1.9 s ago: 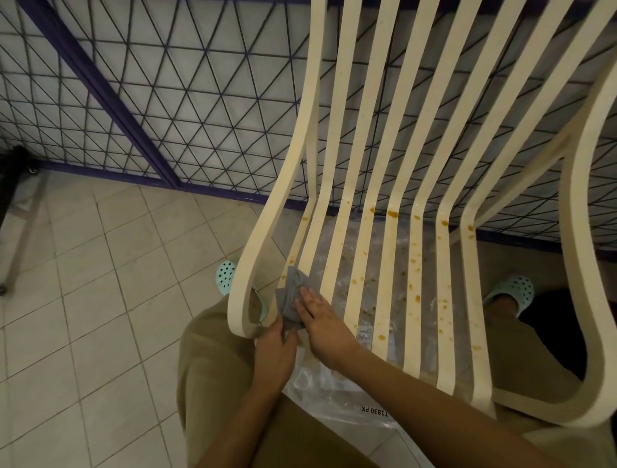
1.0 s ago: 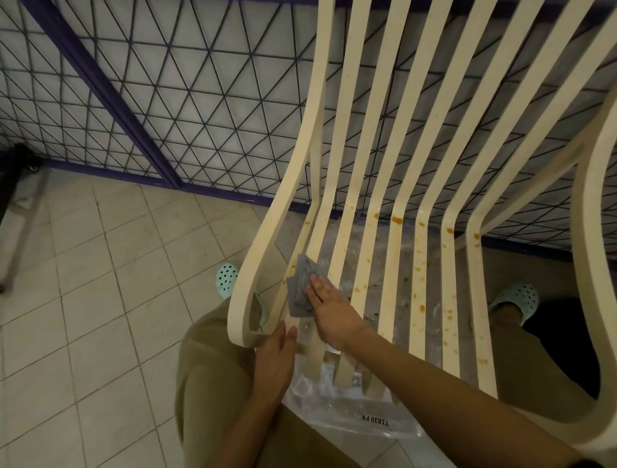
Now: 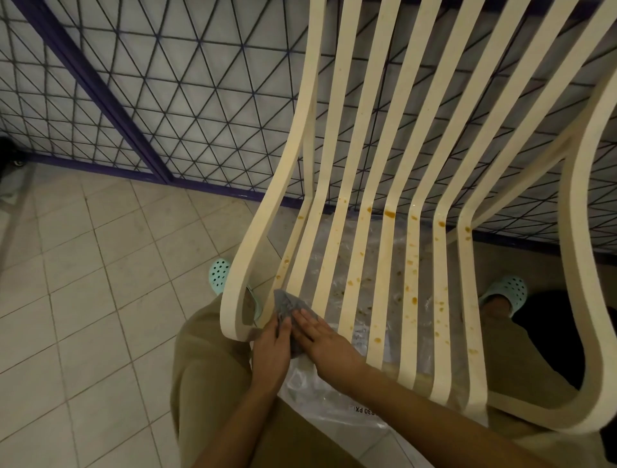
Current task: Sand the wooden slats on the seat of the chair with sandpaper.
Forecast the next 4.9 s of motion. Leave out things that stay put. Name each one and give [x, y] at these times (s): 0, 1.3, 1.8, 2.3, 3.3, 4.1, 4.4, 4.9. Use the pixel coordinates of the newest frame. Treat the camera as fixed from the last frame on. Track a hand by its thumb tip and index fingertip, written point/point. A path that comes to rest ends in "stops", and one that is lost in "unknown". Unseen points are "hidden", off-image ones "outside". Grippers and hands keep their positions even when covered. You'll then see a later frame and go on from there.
gray piece of sandpaper: [290, 315] [298, 269] [292, 262] [304, 231] [301, 243] [300, 247] [307, 223] [313, 218]
left hand: [288, 318]/[292, 312] [282, 289]/[293, 315] [272, 287]/[295, 298] [289, 287]/[287, 294] [280, 279]/[285, 288] [283, 291]/[282, 291] [279, 279]/[290, 304] [279, 287]/[290, 309]
right hand: [312, 344]/[288, 313] [304, 279]/[297, 268] [281, 279]/[275, 260] [289, 252]/[297, 232] [296, 244]/[313, 222] [290, 266]/[300, 233] [300, 244]/[306, 214] [300, 244]/[308, 213]

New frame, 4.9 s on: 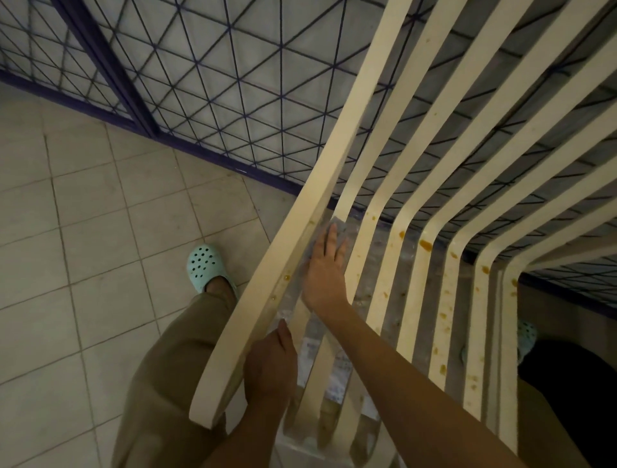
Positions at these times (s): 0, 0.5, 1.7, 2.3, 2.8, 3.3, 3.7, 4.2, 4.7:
gray piece of sandpaper: [333, 235] [307, 279] [304, 286] [339, 214] [317, 257] [303, 283] [336, 220] [324, 245] [305, 294]
left hand: [276, 324]/[286, 354] [282, 326]/[285, 350] [284, 338]/[282, 344] [281, 319]/[287, 343] [283, 320]/[290, 353] [285, 326]/[287, 345] [282, 321]/[289, 356] [282, 321]/[291, 358] [291, 335]/[288, 346]
right hand: [310, 266]/[327, 228] [286, 306]/[313, 262] [285, 310]/[310, 266] [324, 244]/[340, 206] [302, 291]/[320, 244] [282, 309]/[307, 264] [321, 246]/[336, 212] [309, 274]/[326, 234] [280, 320]/[303, 280]

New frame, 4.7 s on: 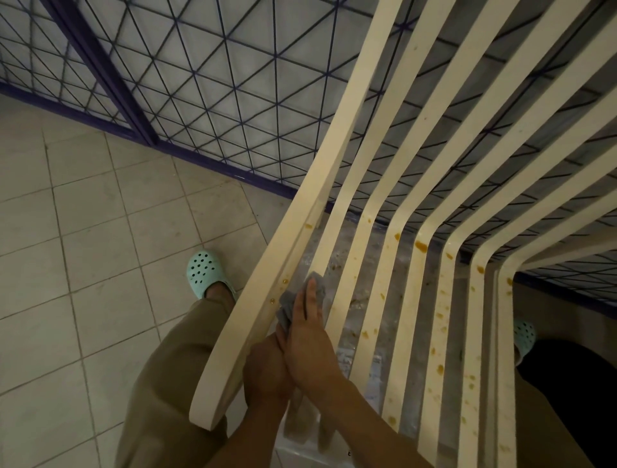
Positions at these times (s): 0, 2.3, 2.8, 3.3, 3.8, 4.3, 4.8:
gray piece of sandpaper: [303, 297] [326, 383] [323, 379] [328, 341] [335, 335] [331, 349] [327, 317]
right hand: [279, 323]/[300, 283] [352, 393]/[333, 360] [328, 388]/[328, 350] [325, 352]/[328, 319] [358, 333]/[342, 315] [346, 336]/[352, 345] [328, 322]/[325, 313]

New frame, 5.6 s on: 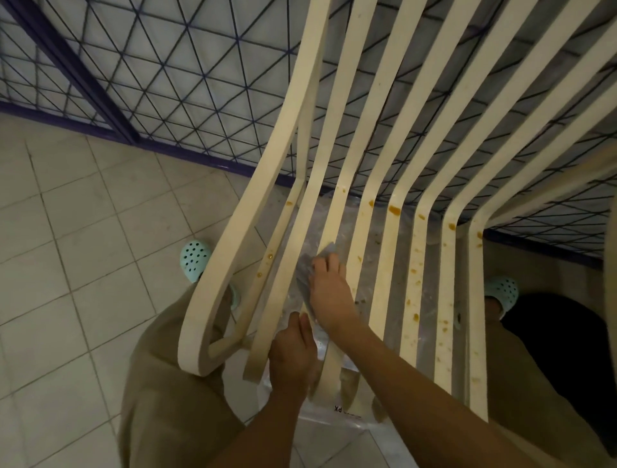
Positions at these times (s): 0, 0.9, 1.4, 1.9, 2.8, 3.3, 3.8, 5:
gray piece of sandpaper: [313, 267] [310, 281] [324, 226] [317, 248] [311, 266] [325, 214] [324, 225] [321, 235]
left hand: [302, 315]/[305, 328] [296, 270]/[285, 242] [297, 256]/[279, 257] [293, 254]/[278, 251] [290, 254]/[284, 250] [292, 254]/[285, 258] [291, 254]/[284, 253] [289, 254]/[285, 260]
right hand: [314, 278]/[314, 263] [304, 286]/[312, 270] [329, 228]/[329, 215] [321, 260]/[322, 241] [309, 275]/[313, 258] [332, 222]/[330, 207] [330, 234]/[327, 218] [325, 241]/[323, 227]

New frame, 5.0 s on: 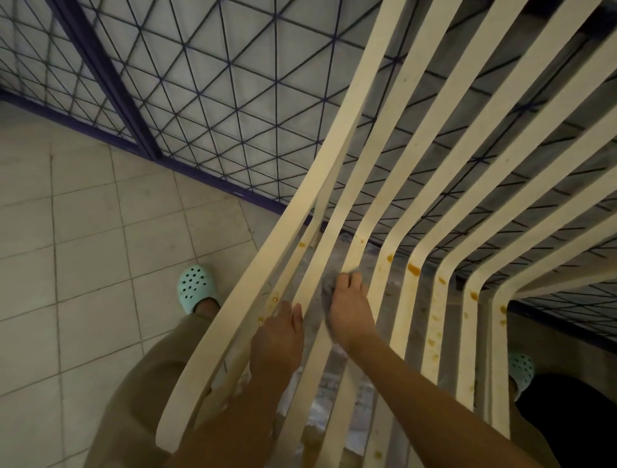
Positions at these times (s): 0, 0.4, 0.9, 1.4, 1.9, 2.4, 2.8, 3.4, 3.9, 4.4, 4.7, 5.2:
gray piece of sandpaper: [334, 287] [349, 246] [353, 234] [346, 264] [311, 350] [333, 301] [358, 252] [319, 339] [289, 437] [342, 434] [329, 424] [343, 384]
left hand: [298, 305]/[291, 309] [299, 306]/[291, 310] [302, 304]/[290, 304] [298, 305]/[289, 306] [298, 307]/[290, 308] [299, 301]/[295, 302] [297, 302]/[292, 301] [293, 311]/[292, 329] [264, 396]/[272, 364] [305, 425]/[315, 394] [303, 402]/[308, 393] [319, 365]/[307, 375]
right hand: [337, 294]/[337, 278] [353, 256]/[354, 237] [362, 250]/[353, 232] [348, 276]/[347, 260] [279, 387]/[301, 349] [337, 308]/[334, 286] [358, 265]/[354, 242] [314, 359]/[312, 329] outside/[275, 432] [345, 453]/[339, 440] [329, 464]/[324, 426] [345, 415]/[338, 383]

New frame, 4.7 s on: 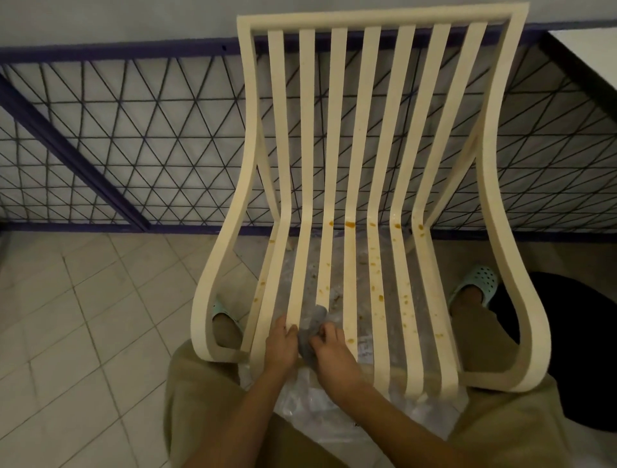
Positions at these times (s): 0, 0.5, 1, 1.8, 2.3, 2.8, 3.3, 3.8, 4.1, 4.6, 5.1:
gray piece of sandpaper: [311, 332] [317, 309] [322, 271] [318, 314] [316, 313] [324, 260] [325, 253] [318, 305] [318, 323] [321, 281] [328, 228]
left hand: [291, 326]/[294, 322] [298, 304]/[294, 316] [295, 305]/[292, 314] [290, 305]/[292, 315] [288, 308]/[289, 312] [290, 305]/[291, 316] [291, 304]/[287, 310] [291, 305]/[294, 317] stops
right hand: [318, 355]/[309, 336] [323, 326]/[313, 310] [328, 285]/[321, 272] [318, 330]/[312, 311] [321, 323]/[315, 309] [328, 269]/[322, 259] [330, 263]/[324, 250] [321, 329]/[316, 304] [315, 350]/[313, 316] [323, 304]/[318, 280] [330, 248]/[324, 227]

